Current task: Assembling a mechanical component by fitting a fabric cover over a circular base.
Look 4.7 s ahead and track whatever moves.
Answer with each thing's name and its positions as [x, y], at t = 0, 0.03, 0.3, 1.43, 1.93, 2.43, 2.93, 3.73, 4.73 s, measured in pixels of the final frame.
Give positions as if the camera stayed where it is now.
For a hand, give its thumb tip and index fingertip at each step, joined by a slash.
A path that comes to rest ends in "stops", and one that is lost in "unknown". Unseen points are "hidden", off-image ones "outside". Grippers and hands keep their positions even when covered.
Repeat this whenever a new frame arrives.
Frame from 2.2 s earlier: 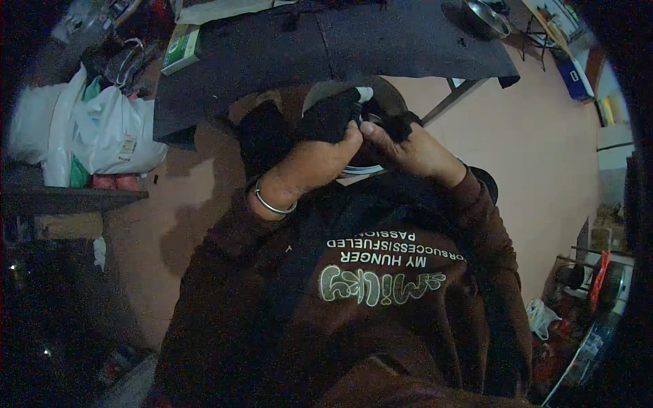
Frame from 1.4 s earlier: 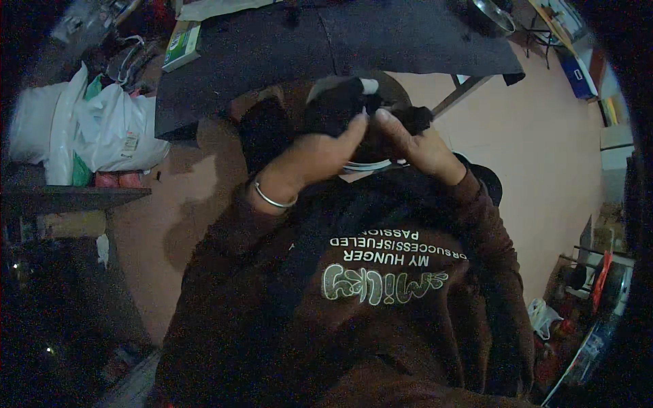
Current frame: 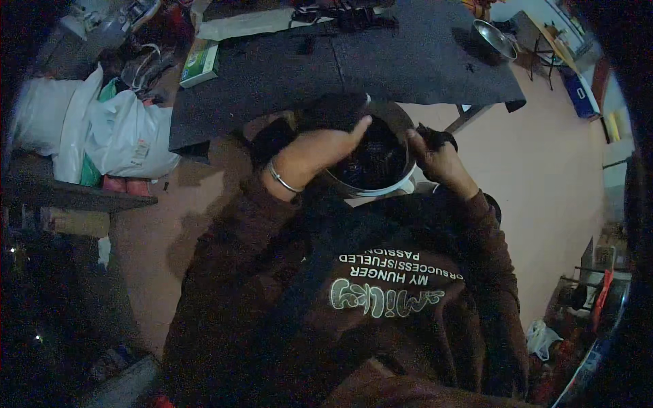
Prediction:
small metal cutting pliers: [420, 135] [418, 136] [401, 141] [412, 147] [413, 135] [393, 148] [396, 143] [405, 139] [408, 142]
black plastic part: hidden hidden [315, 31] [384, 120] [390, 144] [380, 149] [381, 133] [387, 142] [389, 136]
left hand: [370, 122]/[355, 97] [365, 109]/[348, 84] [317, 53]/[306, 64] [383, 123]/[388, 113] [374, 177]/[386, 154] [372, 168]/[377, 148] [376, 143]/[377, 129] [375, 156]/[381, 151] [384, 150]/[391, 133]
right hand: [409, 134]/[410, 146] [412, 135]/[414, 146] [395, 146]/[393, 141] [391, 150]/[387, 143] [395, 147]/[398, 142] [388, 159]/[387, 158] [392, 153]/[385, 146] [401, 146]/[395, 142] [405, 144]/[397, 167]

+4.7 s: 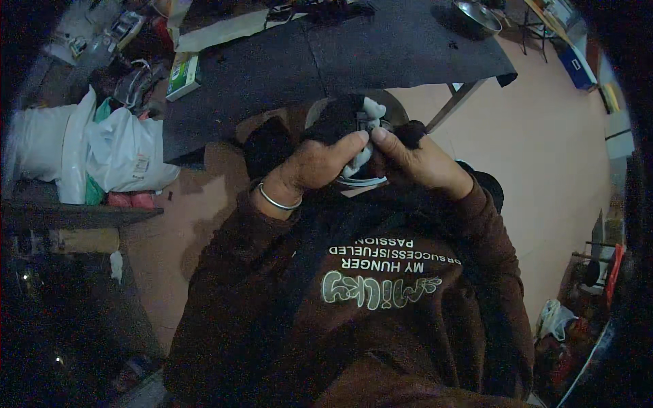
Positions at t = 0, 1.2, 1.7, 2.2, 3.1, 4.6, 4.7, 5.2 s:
small metal cutting pliers: [386, 126] [385, 130] [378, 90] [403, 24] [369, 40] [381, 48] [377, 45] [362, 61]
bunch of black plastic parts: [329, 12] [329, 12] [329, 12] [338, 3] [358, 10] stops
left hand: [362, 138]/[369, 120] [365, 155]/[373, 142] [345, 120]/[336, 101] [332, 32]/[323, 16] [340, 60]/[335, 60] [345, 69]/[345, 72] [355, 66]/[356, 70] [349, 67]/[344, 60]
right hand: [381, 129]/[379, 154] [372, 137]/[373, 157] [369, 93]/[376, 110] [391, 29]/[395, 48] [343, 56]/[345, 50] [359, 68]/[359, 67] [356, 60]/[361, 65] [359, 62]/[360, 82]

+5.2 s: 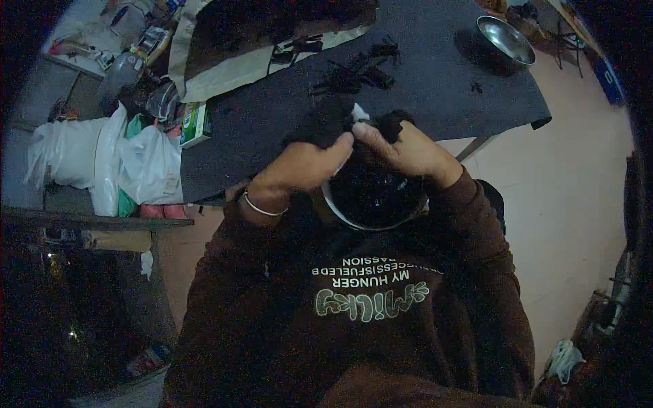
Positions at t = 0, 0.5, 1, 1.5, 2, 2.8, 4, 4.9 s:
small metal cutting pliers: [367, 122] [412, 85] [390, 75] [386, 127] [383, 112] [376, 120] [365, 134] [381, 67]
black plastic part: hidden hidden [377, 80] [361, 113] [363, 118] [341, 108] [351, 136] hidden
left hand: [350, 134]/[349, 120] [369, 162]/[362, 134] [345, 128]/[344, 128] [345, 120]/[354, 128] [355, 135]/[354, 117] [345, 122]/[338, 113] [333, 157]/[336, 139] [333, 119]/[327, 109]
right hand: [361, 127]/[367, 144] [404, 101]/[410, 104] [403, 104]/[408, 96] [377, 135]/[366, 105] [374, 121]/[377, 132] [365, 135]/[362, 133] [354, 140]/[352, 156] [394, 96]/[395, 86]

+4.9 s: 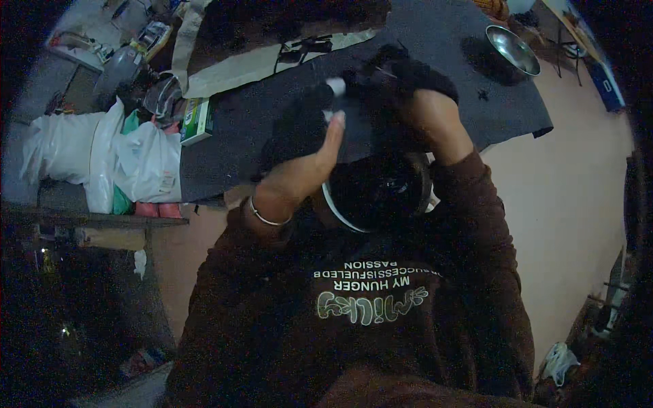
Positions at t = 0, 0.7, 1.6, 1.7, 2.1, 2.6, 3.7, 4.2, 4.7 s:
small metal cutting pliers: [387, 71] [393, 103] [376, 128] [383, 117] [395, 126] [384, 123] [366, 139] [367, 136] [379, 87]
black plastic part: [373, 71] [364, 120] [358, 131] [356, 116] [347, 109] [360, 125] [349, 142] [350, 146] hidden
left hand: [341, 123]/[334, 112] [363, 139]/[361, 121] [352, 145]/[351, 124] [353, 143]/[346, 119] [347, 119]/[336, 121] [360, 135]/[356, 123] [337, 165]/[347, 153] [345, 172]/[347, 152] [344, 143]/[337, 151]
right hand: [398, 101]/[400, 91] [376, 114]/[377, 121] [361, 128]/[359, 144] [369, 125]/[366, 136] [382, 139]/[380, 127] [377, 135]/[377, 139] [360, 148]/[367, 179] [363, 145]/[365, 152] [389, 112]/[397, 111]

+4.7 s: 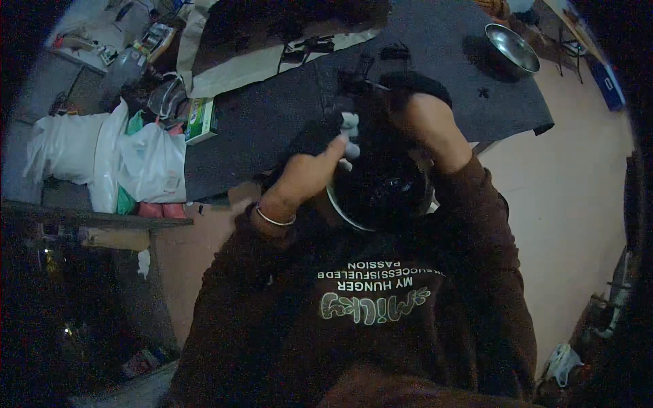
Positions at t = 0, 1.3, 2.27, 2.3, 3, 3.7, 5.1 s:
small metal cutting pliers: [381, 87] [380, 134] [391, 118] [391, 119] [406, 109] [373, 122] [397, 110]
black plastic part: [363, 80] [365, 139] [361, 131] [359, 130] hidden hidden hidden
black plastic part: [352, 88] [352, 88] [352, 88] [352, 88] [352, 88] [355, 130] [365, 126]
left hand: [346, 142]/[339, 150] [349, 148]/[355, 127] [355, 151]/[358, 147] [356, 153]/[358, 146] [359, 159]/[349, 140] [346, 139]/[338, 108] [365, 139]/[362, 121]
right hand: [391, 111]/[399, 111] [366, 139]/[366, 154] [376, 135]/[377, 131] [378, 135]/[378, 133] [387, 128]/[397, 134] [381, 143]/[375, 126] [377, 124]/[377, 124]

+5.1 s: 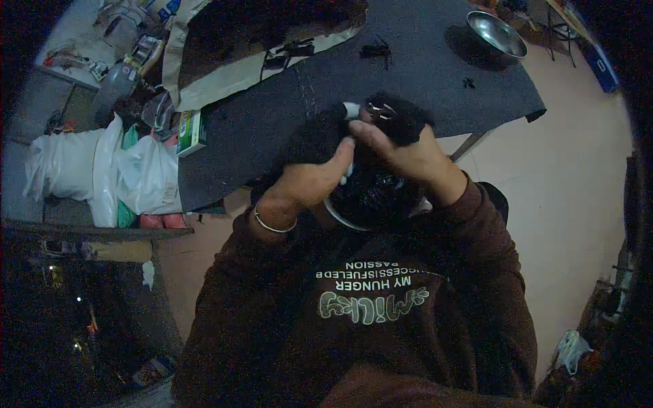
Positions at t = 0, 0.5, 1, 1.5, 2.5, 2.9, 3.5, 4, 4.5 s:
small metal cutting pliers: [381, 110] [368, 124] [360, 138] [369, 120] [365, 130] [359, 136] [366, 136] [364, 139] [402, 88]
black plastic part: [350, 129] [350, 133] [343, 143] [343, 125] [349, 135] [340, 143] [348, 141] [347, 146] hidden
left hand: [350, 141]/[347, 123] [347, 140]/[346, 122] [334, 156]/[338, 134] [341, 143]/[334, 127] [352, 152]/[344, 127] [336, 156]/[338, 144] [346, 164]/[348, 144] [341, 170]/[345, 149] [359, 165]/[362, 146]
right hand: [360, 126]/[361, 125] [359, 134]/[368, 151] [346, 141]/[348, 160] [362, 134]/[359, 142] [358, 139]/[364, 150] [346, 143]/[346, 161] [355, 145]/[361, 163] [353, 148]/[356, 168] [401, 112]/[411, 116]

